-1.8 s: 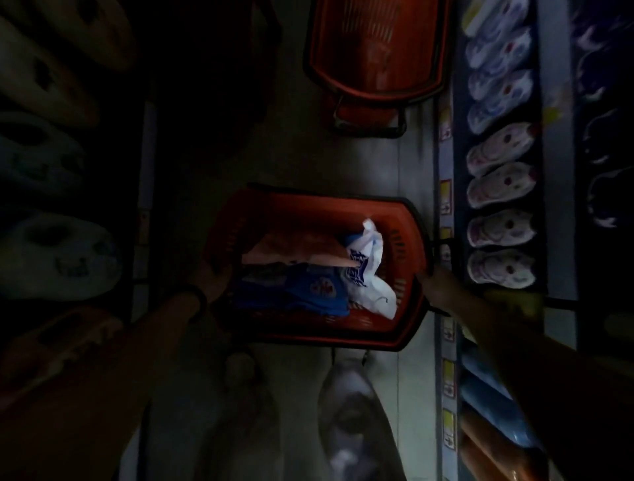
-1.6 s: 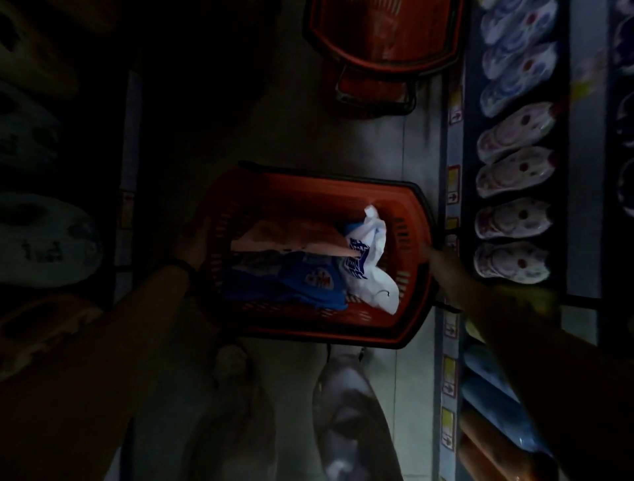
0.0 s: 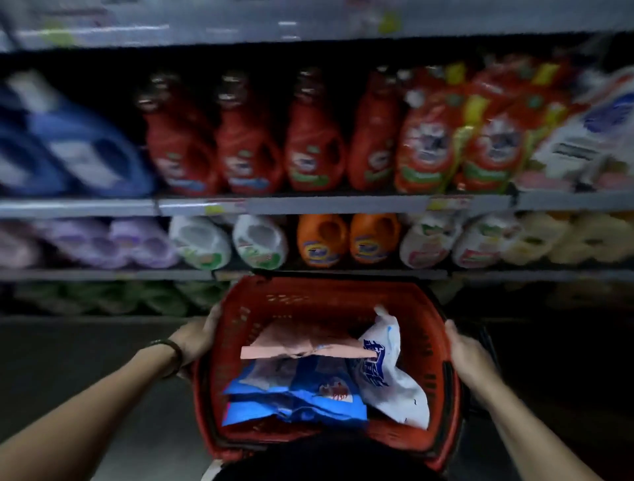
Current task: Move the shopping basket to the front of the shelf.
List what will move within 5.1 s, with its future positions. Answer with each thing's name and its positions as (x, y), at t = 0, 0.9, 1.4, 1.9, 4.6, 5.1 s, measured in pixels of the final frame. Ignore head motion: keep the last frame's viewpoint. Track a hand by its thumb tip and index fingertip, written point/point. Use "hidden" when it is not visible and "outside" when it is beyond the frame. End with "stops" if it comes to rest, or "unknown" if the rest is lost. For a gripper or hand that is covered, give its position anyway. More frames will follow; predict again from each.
red shopping basket with bags: (327, 369) outside outside outside hidden hidden
left hand: (220, 305)/(217, 343) outside outside outside unknown
right hand: (447, 323)/(441, 344) (39, 286)/(81, 292) outside outside unknown

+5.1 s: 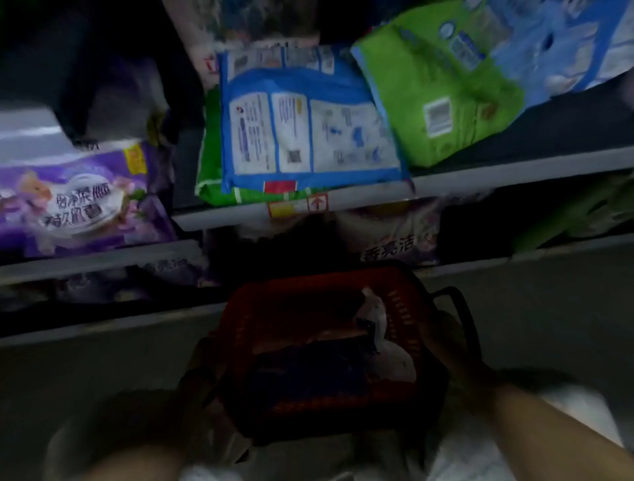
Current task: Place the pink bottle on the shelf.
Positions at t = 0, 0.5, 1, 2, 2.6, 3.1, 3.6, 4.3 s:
red shopping basket with bags: hidden (330, 368) outside hidden hidden hidden hidden hidden

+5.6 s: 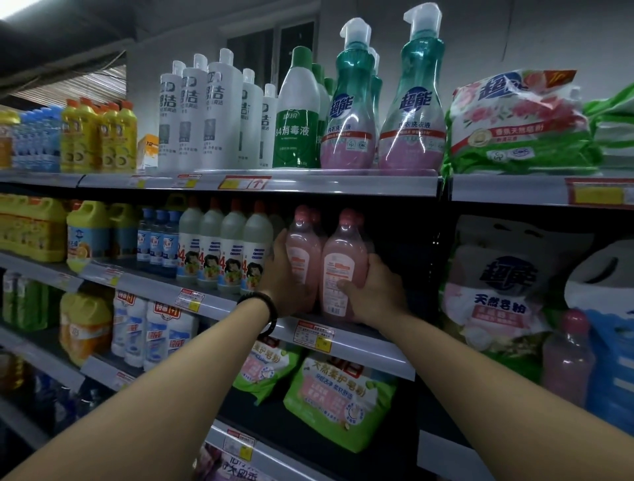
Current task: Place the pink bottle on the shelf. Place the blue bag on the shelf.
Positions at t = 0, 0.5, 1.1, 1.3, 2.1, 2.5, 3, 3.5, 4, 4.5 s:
pink bottle: (568, 362) (568, 362) (606, 390) (598, 373) (554, 318) (437, 281) (392, 273) (387, 278) stops
blue and white spouted detergent pouch: (609, 337) (609, 337) (609, 337) (609, 337) (609, 337) (609, 337) (609, 337) (609, 337) outside outside
left hand: (312, 294)/(286, 228) (320, 290)/(293, 247) (568, 412)/(537, 366) (613, 428)/(551, 380) (533, 339)/(505, 298) (384, 353)/(382, 320) (375, 350)/(363, 315) (375, 351)/(368, 318) outside/(593, 378) outside/(621, 353)
right hand: (341, 281)/(356, 262) (367, 287)/(378, 274) (590, 387)/(601, 373) (605, 413)/(597, 389) (532, 346)/(536, 322) (426, 303)/(443, 296) (388, 297)/(404, 289) (444, 319)/(455, 304) outside outside

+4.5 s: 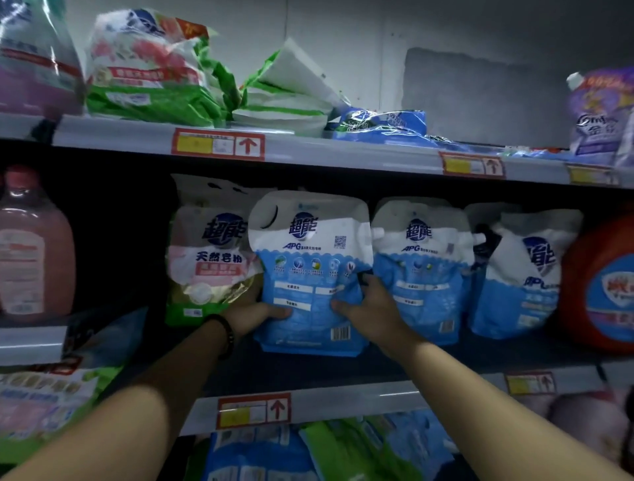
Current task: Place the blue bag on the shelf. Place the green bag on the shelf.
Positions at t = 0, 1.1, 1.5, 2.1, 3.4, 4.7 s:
blue and white spouted detergent pouch: (311, 273) (466, 287) (517, 285) (542, 285) stops
green and light blue detergent bag: (371, 448) (371, 448) (371, 448) (371, 448) (368, 453) outside
left hand: (297, 312)/(286, 280) (462, 334)/(438, 305) (507, 323)/(490, 303) (507, 337)/(490, 310) outside/(355, 470) outside
right hand: (332, 300)/(348, 281) (490, 317)/(538, 286) (518, 323)/(543, 291) (527, 343)/(556, 295) (388, 471)/outside outside

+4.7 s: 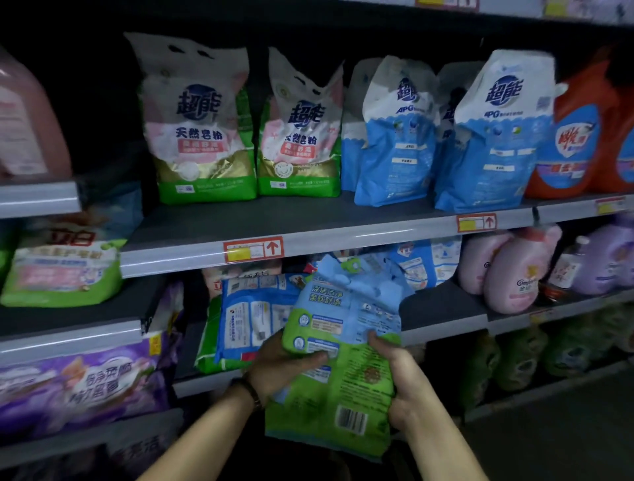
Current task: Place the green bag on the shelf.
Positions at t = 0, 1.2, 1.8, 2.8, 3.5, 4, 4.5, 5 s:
green and light blue detergent bag: (339, 355) outside outside outside stops
green and light blue detergent bag: hidden (353, 294) (353, 294) (353, 294) (353, 294) (353, 294) (356, 302) (374, 321)
left hand: (324, 357)/(321, 335) outside outside outside/(4, 333) (294, 348)/(291, 335) (335, 338)/(319, 306) (330, 342)/(318, 314) (323, 302)/(312, 299)
right hand: (362, 333)/(349, 335) outside/(5, 390) outside outside (324, 331)/(321, 329) (364, 312)/(363, 316) (358, 300)/(361, 309) (385, 289)/(387, 304)

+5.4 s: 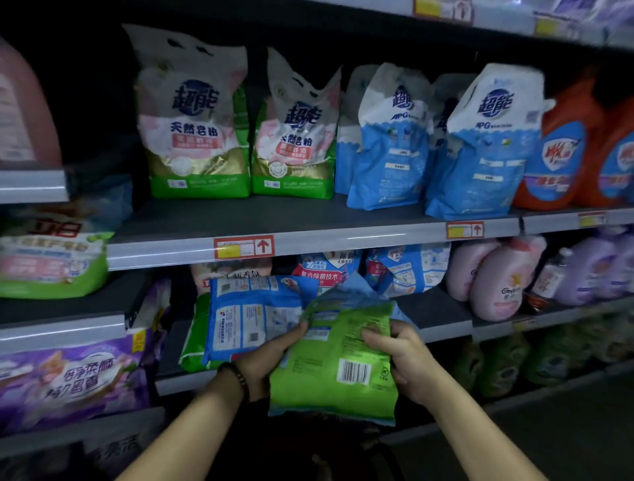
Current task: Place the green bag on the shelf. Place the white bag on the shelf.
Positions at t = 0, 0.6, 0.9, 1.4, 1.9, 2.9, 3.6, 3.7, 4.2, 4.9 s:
green and light blue detergent bag: (339, 355) (250, 375) (175, 397) (54, 403) (47, 330) (35, 269) (25, 272) stops
flat blue bag with white panels: (253, 317) (253, 317) (253, 317) (253, 317) (253, 317) (253, 317) (253, 317) (253, 317) (253, 317) (272, 320)
left hand: (305, 322)/(316, 331) (203, 415)/(208, 388) (79, 439)/(104, 423) outside outside (19, 285)/outside (113, 345)/(117, 332) (154, 356)/(156, 344) (235, 332)/(207, 326) (250, 324)/(242, 309)
right hand: (358, 336)/(353, 331) (277, 396)/(281, 388) (173, 427)/(165, 428) (30, 432)/(47, 380) (43, 334)/(58, 300) (26, 349)/(38, 280) (111, 382)/(99, 371) (168, 388)/(161, 380) (290, 369)/(284, 375) (306, 329)/(305, 338)

